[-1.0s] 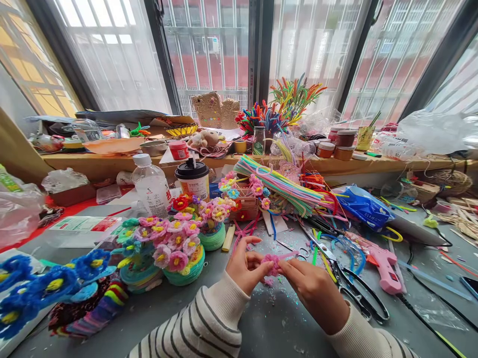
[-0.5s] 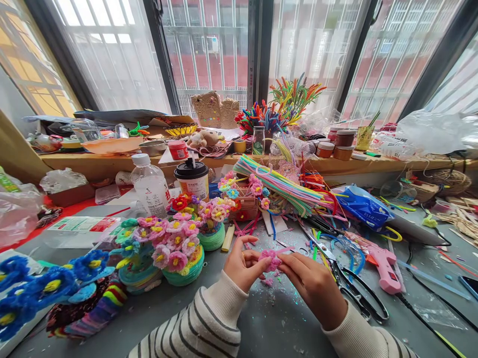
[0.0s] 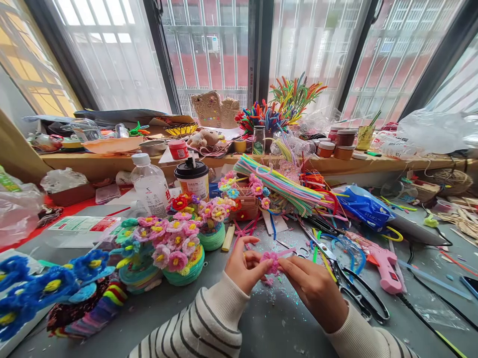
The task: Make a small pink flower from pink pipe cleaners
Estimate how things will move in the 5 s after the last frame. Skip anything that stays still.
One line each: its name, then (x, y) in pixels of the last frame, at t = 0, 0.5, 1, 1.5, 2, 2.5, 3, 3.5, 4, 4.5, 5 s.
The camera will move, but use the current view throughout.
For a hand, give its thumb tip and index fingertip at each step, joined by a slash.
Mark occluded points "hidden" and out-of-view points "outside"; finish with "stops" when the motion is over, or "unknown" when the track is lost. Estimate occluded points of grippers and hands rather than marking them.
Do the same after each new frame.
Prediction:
left hand: (275, 260)/(258, 243) (275, 260)/(258, 243) (277, 261)/(259, 239) (277, 262)/(259, 240) (276, 261)/(258, 243) (277, 263)/(259, 241) (278, 263)/(259, 241) (278, 264)/(260, 242) (279, 263)/(260, 242) (268, 249)/(261, 239) (272, 256)/(271, 257)
right hand: (285, 270)/(274, 267) (283, 270)/(274, 267) (293, 263)/(280, 250) (286, 270)/(276, 262) (284, 270)/(277, 267) (282, 267)/(276, 266) (284, 268)/(279, 269) (285, 270)/(278, 273) (285, 268)/(279, 270) (286, 265)/(285, 272) (286, 268)/(282, 279)

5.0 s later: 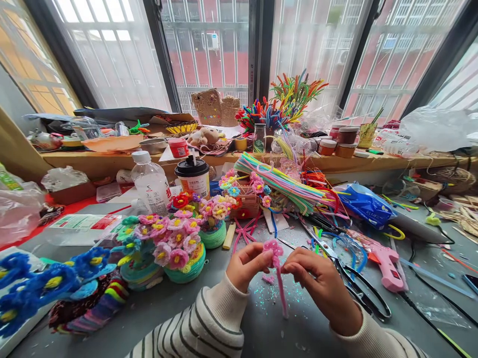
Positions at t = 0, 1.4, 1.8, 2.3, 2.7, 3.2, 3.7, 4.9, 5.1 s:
pink pipe cleaner flower: (274, 253) (279, 263) (278, 262) (277, 261) (275, 261) (276, 267) (278, 268) (277, 264) (277, 263)
left hand: (273, 254)/(273, 255) (283, 260)/(270, 266) (281, 260)/(270, 265) (278, 259)/(271, 262) (278, 258)/(272, 261) (282, 265)/(273, 268) (285, 266)/(277, 272) (285, 264)/(277, 265) (285, 265)/(276, 266)
right hand: (288, 266)/(284, 276) (293, 271)/(281, 263) (293, 271)/(280, 262) (293, 269)/(280, 263) (293, 263)/(282, 259) stops

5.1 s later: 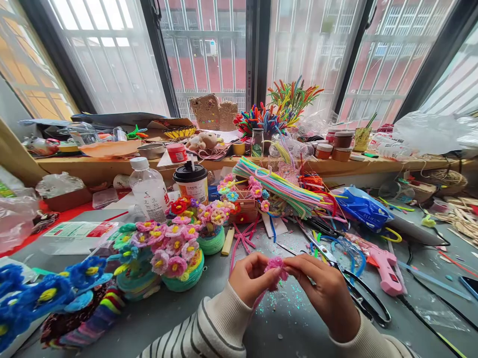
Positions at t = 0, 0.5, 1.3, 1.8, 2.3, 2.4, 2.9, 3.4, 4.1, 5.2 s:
pink pipe cleaner flower: (276, 270) (298, 263) (272, 265) (274, 266) (275, 267) (273, 269) (274, 267) (275, 266) (275, 268) (280, 273)
left hand: (284, 271)/(275, 273) (266, 253)/(280, 261) (281, 269)/(275, 262) (278, 267)/(272, 266) (284, 275)/(276, 273) (284, 274)/(276, 275) (280, 269)/(271, 273) (278, 265)/(271, 268) (277, 266)/(273, 270) (282, 269)/(274, 273)
right hand: (292, 270)/(282, 265) (300, 253)/(296, 258) (286, 264)/(280, 268) (289, 277)/(278, 266) (284, 277)/(277, 276) (284, 277)/(277, 276) (285, 275)/(278, 271) (287, 273)/(279, 268) (286, 274)/(278, 278) (294, 277)/(284, 275)

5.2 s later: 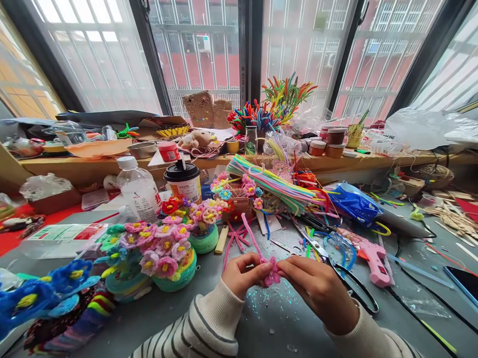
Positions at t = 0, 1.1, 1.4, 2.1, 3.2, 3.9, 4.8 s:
left hand: (273, 266)/(266, 270) (271, 267)/(263, 272) (270, 265)/(266, 268) (274, 272)/(270, 270) (268, 260)/(268, 252) (271, 263)/(267, 270) (274, 268)/(267, 268)
right hand: (284, 273)/(275, 272) (281, 274)/(273, 278) (281, 272)/(272, 274) (285, 270)/(271, 261) (291, 266)/(279, 262) (278, 264)/(276, 274) (282, 265)/(278, 279)

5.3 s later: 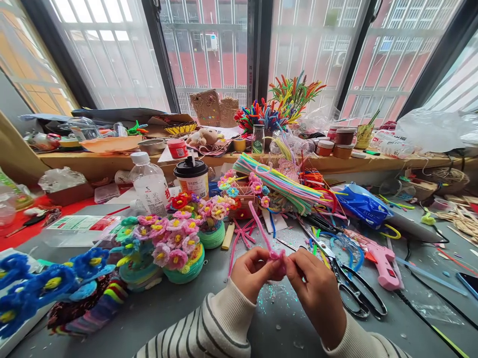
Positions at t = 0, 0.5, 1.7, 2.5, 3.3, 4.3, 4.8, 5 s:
pink pipe cleaner flower: (278, 263) (277, 264) (278, 257) (276, 259) (268, 257) (267, 250) (274, 261) (276, 261)
left hand: (284, 263)/(276, 262) (282, 263)/(274, 263) (281, 265)/(277, 255) (275, 254)/(268, 251) (271, 255)/(267, 249) (272, 255)/(271, 253) (275, 255)/(275, 260) (277, 257)/(273, 258)
right hand: (288, 262)/(287, 276) (286, 264)/(286, 273) (286, 257)/(283, 261) (295, 248)/(294, 247) (319, 236)/(294, 256) (290, 256)/(287, 281) (283, 260)/(282, 265) (285, 258)/(280, 265)

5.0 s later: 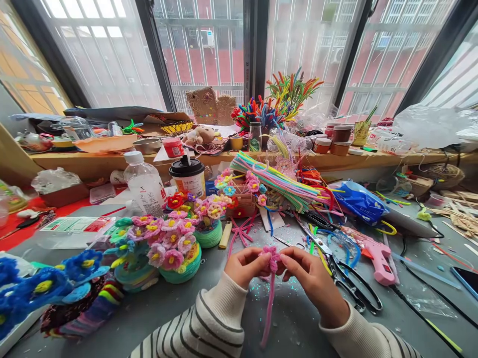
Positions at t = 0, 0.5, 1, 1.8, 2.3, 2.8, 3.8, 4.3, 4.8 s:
left hand: (273, 255)/(270, 256) (274, 258)/(272, 259) (274, 261)/(271, 262) (276, 263)/(270, 267) (277, 261)/(271, 265) (281, 264)/(277, 268) (272, 257)/(267, 260) (272, 258)/(267, 264) (272, 257)/(265, 266)
right hand: (281, 256)/(276, 263) (278, 259)/(276, 265) (280, 258)/(277, 262) (281, 260)/(277, 266) (282, 262)/(278, 263) (283, 260)/(278, 260) (290, 264)/(280, 253) (284, 273)/(275, 270) (281, 272)/(275, 269)

